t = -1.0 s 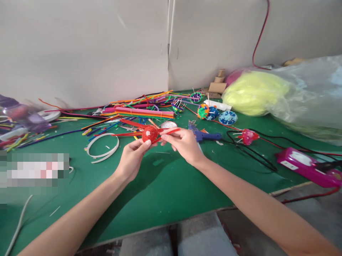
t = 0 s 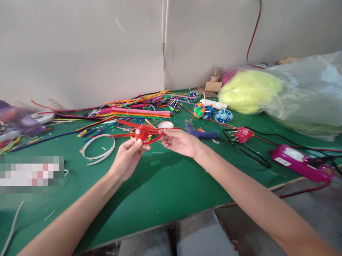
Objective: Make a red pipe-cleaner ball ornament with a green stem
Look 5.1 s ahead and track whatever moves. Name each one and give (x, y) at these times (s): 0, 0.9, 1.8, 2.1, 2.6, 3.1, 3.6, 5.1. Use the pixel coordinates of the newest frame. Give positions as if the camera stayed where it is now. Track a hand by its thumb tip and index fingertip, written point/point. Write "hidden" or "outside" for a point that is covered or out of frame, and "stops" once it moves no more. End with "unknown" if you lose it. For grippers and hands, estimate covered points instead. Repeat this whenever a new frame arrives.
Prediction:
red pipe-cleaner ball with white spokes: (143, 134) (151, 139) (152, 133) (148, 135) (148, 136) (145, 134) (145, 134) (150, 133)
left hand: (144, 140)/(146, 141) (152, 147)/(153, 151) (149, 142)/(150, 142) (148, 143)/(150, 140) (145, 141)/(151, 143) (143, 140)/(148, 142) (142, 138)/(147, 142) (148, 142)/(154, 140)
right hand: (162, 130)/(160, 132) (167, 125)/(167, 129) (168, 126)/(169, 131) (164, 131)/(164, 136) (165, 129)/(167, 134) (162, 131)/(165, 134) (159, 143)/(155, 141) (159, 141)/(159, 147)

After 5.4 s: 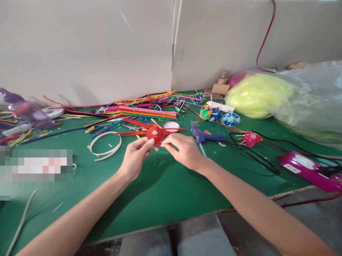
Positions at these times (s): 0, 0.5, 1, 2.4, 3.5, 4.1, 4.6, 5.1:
left hand: (155, 139)/(157, 145) (160, 146)/(157, 147) (161, 148)/(158, 148) (159, 145)/(157, 148) (159, 146)/(157, 149) (161, 146)/(158, 147) (159, 145)/(159, 144) (151, 136)/(158, 141)
right hand: (163, 145)/(164, 149) (165, 145)/(165, 147) (164, 146)/(158, 147) (165, 145)/(155, 144) (164, 147)/(156, 146) (168, 141)/(160, 142) (168, 142)/(159, 140) (163, 147)/(166, 153)

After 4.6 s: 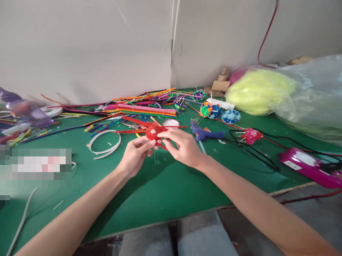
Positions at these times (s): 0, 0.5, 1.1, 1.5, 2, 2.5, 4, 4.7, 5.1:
left hand: (157, 142)/(157, 142) (149, 134)/(156, 139) (152, 136)/(157, 139) (157, 142)/(156, 141) (156, 140)/(153, 141) (155, 138)/(152, 138) (162, 145)/(160, 146) (159, 142)/(158, 143) (158, 141)/(158, 143)
right hand: (166, 139)/(158, 138) (161, 145)/(165, 151) (164, 144)/(168, 148) (161, 142)/(160, 140) (163, 142)/(162, 142) (163, 141)/(162, 144) (168, 140)/(164, 140) (163, 140)/(163, 137) (159, 144)/(159, 146)

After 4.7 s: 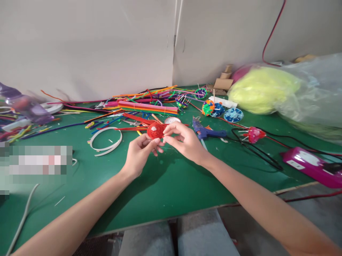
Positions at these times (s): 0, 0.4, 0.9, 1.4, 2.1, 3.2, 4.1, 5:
left hand: (161, 139)/(160, 141) (160, 138)/(160, 141) (162, 139)/(162, 145) (162, 140)/(162, 150) (157, 138)/(158, 146) stops
right hand: (165, 138)/(165, 134) (161, 142)/(162, 143) (162, 141)/(168, 145) (168, 139)/(169, 146) (164, 138)/(162, 148) (167, 135)/(168, 140) (162, 139)/(167, 146) (163, 139)/(164, 143)

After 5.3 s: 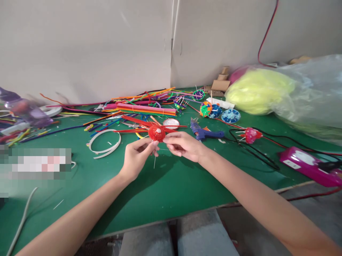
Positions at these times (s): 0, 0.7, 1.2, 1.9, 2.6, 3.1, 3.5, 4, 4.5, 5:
left hand: (158, 142)/(158, 146) (155, 140)/(155, 146) (158, 143)/(159, 145) (158, 143)/(160, 144) (158, 143)/(162, 140) (161, 144)/(162, 147) (161, 145)/(162, 145) (161, 145)/(161, 150) (162, 145)/(163, 146) (160, 143)/(162, 136)
right hand: (162, 140)/(168, 145) (162, 137)/(162, 143) (162, 139)/(161, 147) (161, 142)/(162, 147) (159, 142)/(162, 149) (162, 139)/(162, 146) (162, 139)/(163, 147) (162, 140)/(162, 146) (161, 139)/(164, 146) (163, 137)/(167, 147)

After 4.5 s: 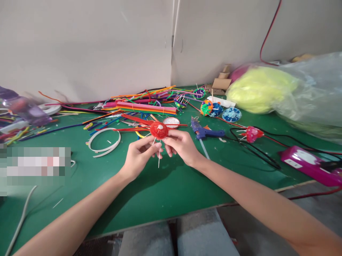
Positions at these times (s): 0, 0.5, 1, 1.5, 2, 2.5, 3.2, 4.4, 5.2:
red pipe-cleaner ball with white spokes: (159, 129) (160, 128) (156, 129) (156, 130) (155, 130) (157, 132) (160, 137) (156, 129) (159, 131)
left hand: (162, 144)/(163, 145) (160, 141)/(162, 135) (152, 137)/(157, 140) (152, 137)/(155, 135) (150, 136)/(155, 136) (152, 138)/(156, 141) (156, 141)/(157, 146) (150, 135)/(152, 137) (156, 139)/(158, 140)
right hand: (162, 138)/(164, 145) (163, 136)/(167, 146) (159, 136)/(165, 148) (162, 134)/(159, 134) (161, 134)/(159, 135) (162, 142)/(161, 147) (164, 147)/(160, 152) (159, 139)/(160, 145) (164, 140)/(163, 145)

